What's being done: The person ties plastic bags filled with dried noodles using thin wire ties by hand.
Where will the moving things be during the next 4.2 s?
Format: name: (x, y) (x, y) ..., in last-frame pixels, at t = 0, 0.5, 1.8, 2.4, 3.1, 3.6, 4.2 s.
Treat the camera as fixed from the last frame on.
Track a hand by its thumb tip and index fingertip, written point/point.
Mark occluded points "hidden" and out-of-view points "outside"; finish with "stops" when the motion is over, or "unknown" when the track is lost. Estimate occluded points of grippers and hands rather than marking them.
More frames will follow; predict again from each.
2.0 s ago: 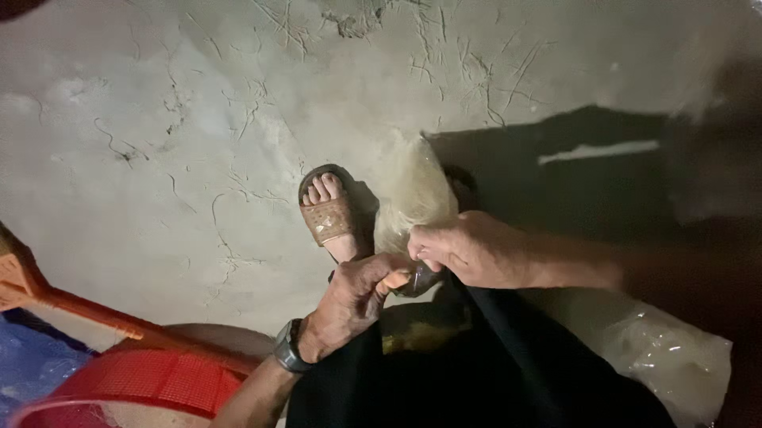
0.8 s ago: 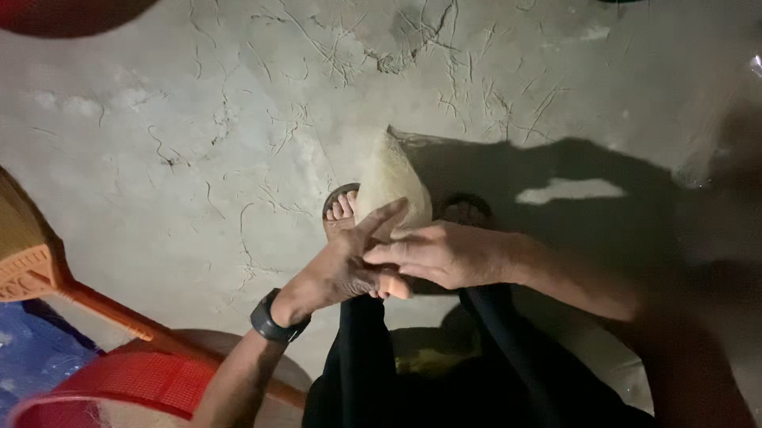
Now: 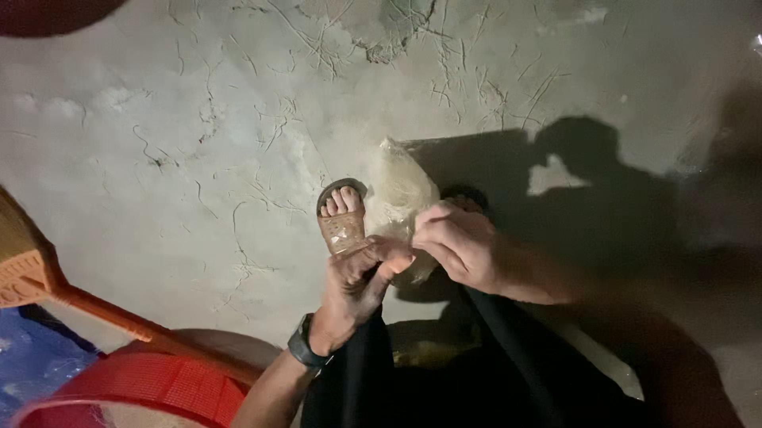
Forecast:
clear plastic bag of dried noodles: (400, 197) (408, 184) (401, 207) (387, 189) (391, 176) (397, 162) (395, 162)
left hand: (405, 266)/(413, 262) (408, 259)/(411, 251) (398, 271)/(385, 272) (401, 272)/(391, 276) (368, 266)/(384, 250) (393, 244)/(395, 237) (381, 244)/(381, 241)
right hand: (416, 243)/(413, 242) (405, 266)/(400, 267) (403, 268)/(417, 275) (402, 258)/(387, 256) (385, 238)/(392, 237) (395, 215)/(410, 235) (411, 223)/(406, 237)

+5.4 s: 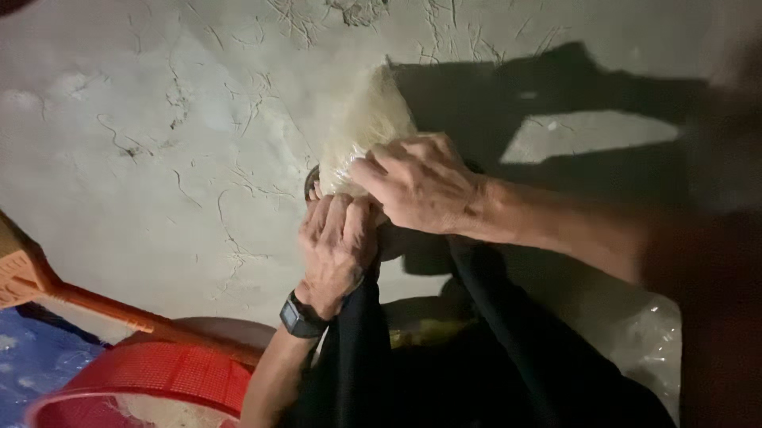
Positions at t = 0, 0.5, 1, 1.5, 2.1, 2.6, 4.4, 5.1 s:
clear plastic bag of dried noodles: (363, 128) (361, 142) (367, 147) (365, 144) (360, 147) (365, 168) outside hidden
clear plastic bag of dried noodles: hidden hidden hidden hidden hidden hidden outside (680, 164)
left hand: (367, 209)/(364, 220) (369, 227)/(360, 245) (377, 224)/(376, 230) (374, 223)/(374, 221) (384, 226)/(377, 207) (391, 241)/(318, 183) unknown
right hand: (373, 182)/(376, 187) (370, 204)/(376, 209) (385, 201)/(389, 198) (381, 190)/(385, 186) (381, 196)/(381, 199) (414, 194)/(364, 118) outside (716, 190)/(729, 206)

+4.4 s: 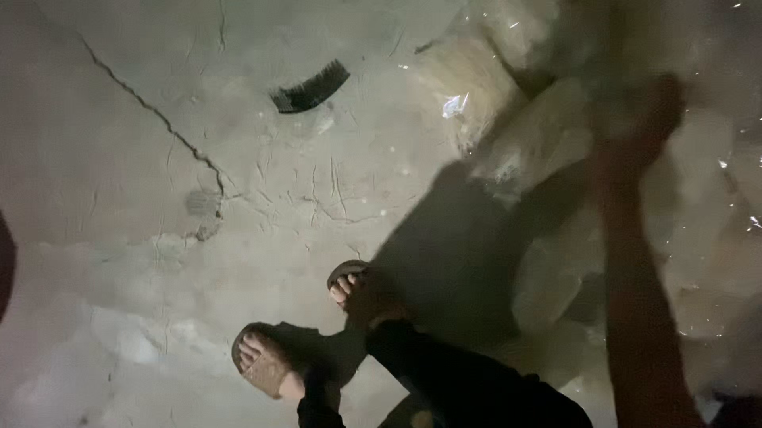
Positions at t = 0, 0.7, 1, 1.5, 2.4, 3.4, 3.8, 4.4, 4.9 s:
clear plastic bag of dried noodles: (532, 140) (465, 196) (289, 286) (256, 307) (262, 304) (262, 325) (247, 333) (225, 354) (234, 340)
right hand: (591, 105)/(655, 84) (502, 197)/(522, 200) (317, 331)/(321, 322) (313, 338)/(293, 310) (304, 321)/(310, 312) (330, 309)/(321, 311) (313, 322)/(312, 321) (297, 329)/(307, 341) (318, 343)/(321, 355)

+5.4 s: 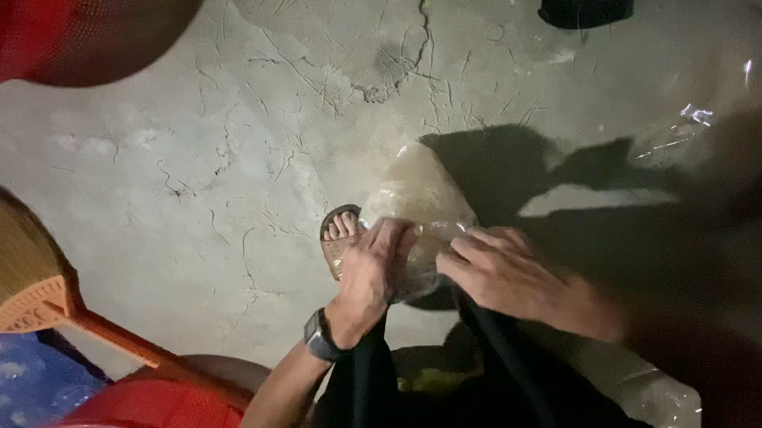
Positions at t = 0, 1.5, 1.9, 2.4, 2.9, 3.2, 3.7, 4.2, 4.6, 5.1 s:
clear plastic bag of dried noodles: (417, 208) (425, 233) (415, 255) (406, 248) (435, 210) (426, 227) (448, 223) (435, 238) (437, 239) (426, 225)
left hand: (421, 240)/(416, 238) (323, 233)/(342, 211) (359, 288)/(353, 237) (366, 303)/(357, 275) (432, 301)/(432, 212) (423, 294)/(419, 260) (439, 262)/(433, 260) (438, 296)/(424, 317) (437, 292)/(418, 301) (436, 286)/(429, 285)
right hand: (453, 261)/(463, 275) (470, 295)/(472, 289) (620, 324)/(595, 264) (501, 293)/(487, 244) (427, 269)/(418, 252) (453, 260)/(441, 258) (495, 246)/(479, 237) (416, 287)/(424, 284) (456, 281)/(452, 274) (447, 269)/(446, 256)

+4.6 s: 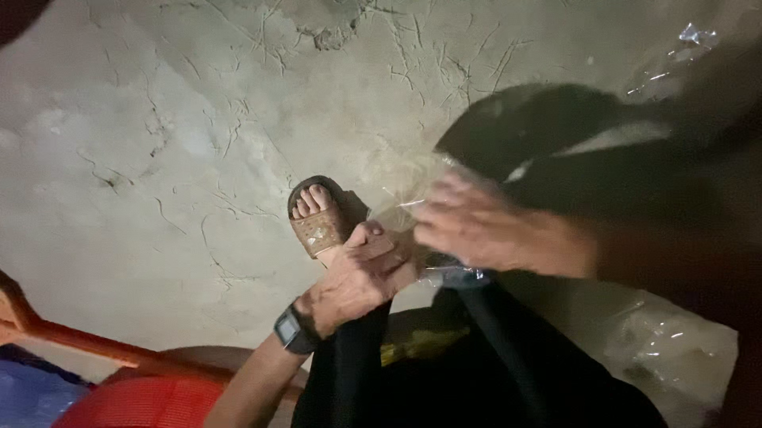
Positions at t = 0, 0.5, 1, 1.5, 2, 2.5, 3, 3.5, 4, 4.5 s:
clear plastic bag of dried noodles: (411, 202) (397, 189) (421, 202) (419, 207) (405, 199) (402, 198) (405, 188) (404, 168) (401, 164) (393, 170)
left hand: (415, 264)/(396, 276) (414, 256)/(406, 257) (403, 210)/(399, 196) (387, 209)/(394, 196) (369, 211)/(358, 197) (377, 229)/(360, 189) (338, 249)/(346, 240) (347, 228)/(344, 223) (381, 216)/(375, 206) (344, 258)/(342, 229)
right hand: (436, 244)/(431, 237) (425, 235)/(422, 220) (459, 221)/(460, 189) (458, 180)/(458, 173) (411, 248)/(416, 235) (370, 230)/(363, 201) (513, 258)/(511, 267) (508, 232)/(490, 189) (469, 202)/(493, 204) (480, 228)/(502, 230)

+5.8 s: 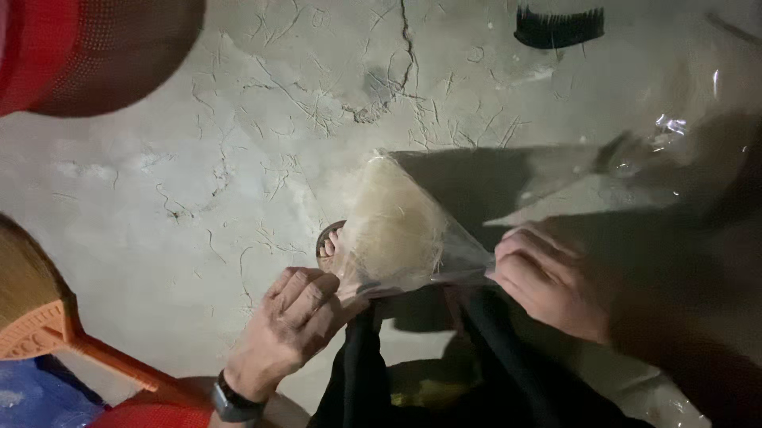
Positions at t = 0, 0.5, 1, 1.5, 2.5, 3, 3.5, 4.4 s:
clear plastic bag of dried noodles: (395, 226) (385, 233) (393, 222) (385, 216) (375, 215) (382, 227) (375, 232) (381, 245)
left hand: (364, 308)/(336, 313) (364, 322)/(319, 289) (357, 248)/(379, 232) (368, 220)/(371, 221) (320, 200)/(351, 222) (309, 195)/(351, 217) (351, 246)/(374, 228) (375, 231)/(351, 188)
right hand: (488, 280)/(507, 271) (471, 283)/(442, 268) (446, 217)/(438, 213) (441, 217)/(431, 218) (412, 207)/(390, 208) (423, 200)/(405, 200) (415, 205)/(396, 211) (370, 247)/(357, 245)

